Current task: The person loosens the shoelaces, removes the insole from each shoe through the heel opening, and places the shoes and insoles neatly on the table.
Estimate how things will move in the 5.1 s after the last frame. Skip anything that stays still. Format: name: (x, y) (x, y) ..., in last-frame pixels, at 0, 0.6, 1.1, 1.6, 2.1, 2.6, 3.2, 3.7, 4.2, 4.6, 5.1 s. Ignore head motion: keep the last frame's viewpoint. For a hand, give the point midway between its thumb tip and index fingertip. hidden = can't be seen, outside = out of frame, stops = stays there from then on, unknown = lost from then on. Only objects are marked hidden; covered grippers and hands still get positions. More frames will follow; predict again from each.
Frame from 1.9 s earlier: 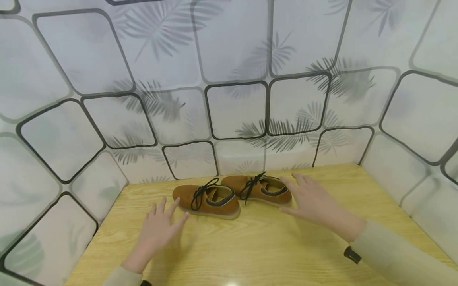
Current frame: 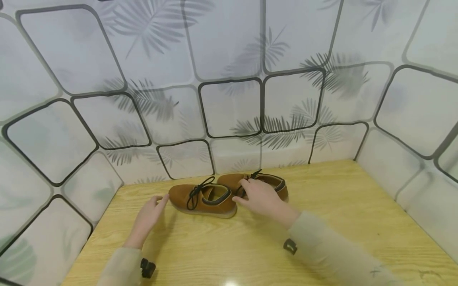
brown leather shoe with black laces: (203, 199) (203, 199) (203, 199) (202, 199) (202, 200) (202, 200) (203, 199) (204, 202) (206, 206) (210, 211) (219, 214)
left hand: (165, 196) (166, 197) (171, 198) (172, 197) (173, 197) (173, 196) (173, 196) (173, 200) (175, 203) (177, 209) (184, 217)
right hand: (236, 191) (231, 195) (230, 195) (229, 196) (228, 196) (228, 197) (228, 195) (232, 194) (237, 197) (241, 200) (251, 200)

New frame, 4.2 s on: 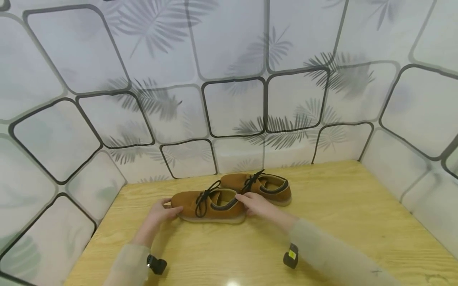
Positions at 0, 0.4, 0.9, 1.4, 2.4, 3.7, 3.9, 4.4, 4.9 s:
brown leather shoe with black laces: (209, 206) (212, 210) (221, 213) (229, 217) (239, 223) stops
left hand: (177, 203) (179, 209) (187, 216) (193, 222) (199, 228) (203, 222) stops
right hand: (239, 197) (243, 200) (254, 200) (263, 203) (276, 209) (277, 210) (276, 208) (272, 205) (264, 197)

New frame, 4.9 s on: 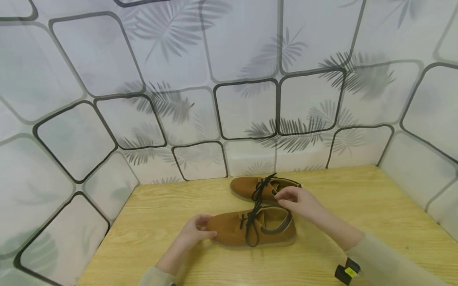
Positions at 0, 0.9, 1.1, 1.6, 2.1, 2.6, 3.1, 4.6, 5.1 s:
right hand: (277, 200) (260, 197) (260, 197) (259, 201) (258, 202) (256, 206) (253, 209) (258, 204) (262, 201)

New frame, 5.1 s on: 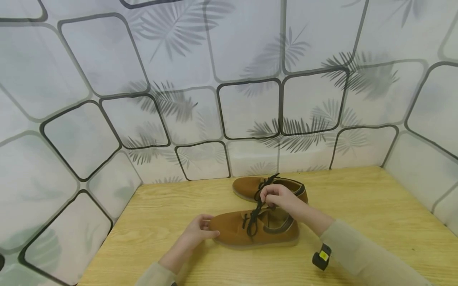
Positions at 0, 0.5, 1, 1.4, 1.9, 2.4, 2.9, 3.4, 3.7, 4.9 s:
right hand: (264, 201) (257, 209) (259, 206) (263, 198) (261, 204) (257, 212) (259, 207) (262, 197) (261, 197) (258, 210)

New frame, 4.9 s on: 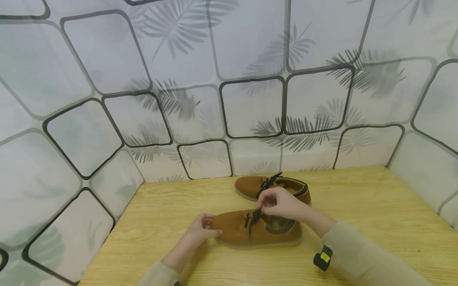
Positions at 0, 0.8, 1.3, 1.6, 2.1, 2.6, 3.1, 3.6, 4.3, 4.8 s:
right hand: (260, 209) (265, 196) (262, 205) (261, 210) (262, 207) (263, 204) (267, 194) stops

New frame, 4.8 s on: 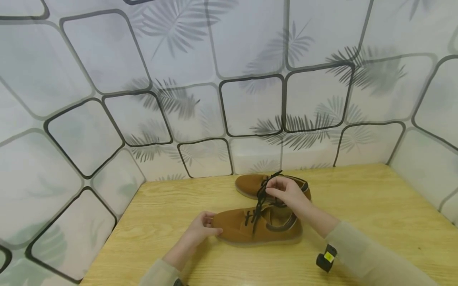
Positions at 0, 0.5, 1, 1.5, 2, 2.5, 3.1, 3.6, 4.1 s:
right hand: (266, 189) (269, 179) (268, 178) (260, 194) (259, 200) (255, 206) (260, 205) (263, 197) (257, 205)

